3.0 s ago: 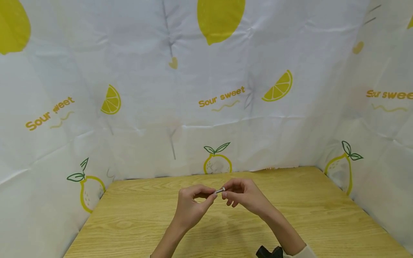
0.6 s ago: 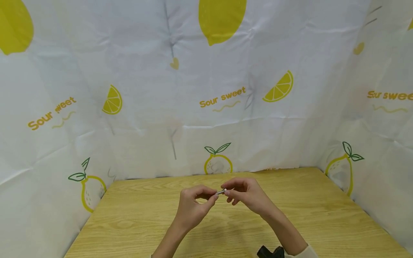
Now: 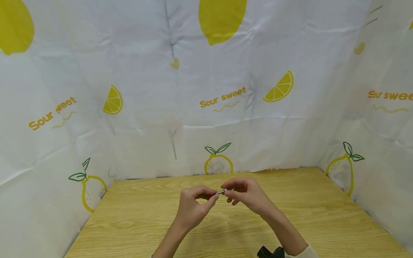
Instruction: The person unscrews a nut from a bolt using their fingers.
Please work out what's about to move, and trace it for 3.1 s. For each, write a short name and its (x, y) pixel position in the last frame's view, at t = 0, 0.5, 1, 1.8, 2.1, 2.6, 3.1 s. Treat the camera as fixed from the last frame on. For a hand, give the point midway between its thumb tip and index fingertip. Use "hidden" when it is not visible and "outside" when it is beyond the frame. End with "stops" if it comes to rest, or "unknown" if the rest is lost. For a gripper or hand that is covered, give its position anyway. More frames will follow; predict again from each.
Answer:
silver metal bolt: (220, 193) (220, 193) (221, 193) (219, 192) (217, 201) (210, 210) (210, 210)
small silver nut: (225, 191) (225, 191) (226, 191) (232, 190) (233, 190) (234, 190) (234, 203)
right hand: (229, 191) (229, 191) (230, 192) (234, 191) (236, 191) (237, 191) (238, 205)

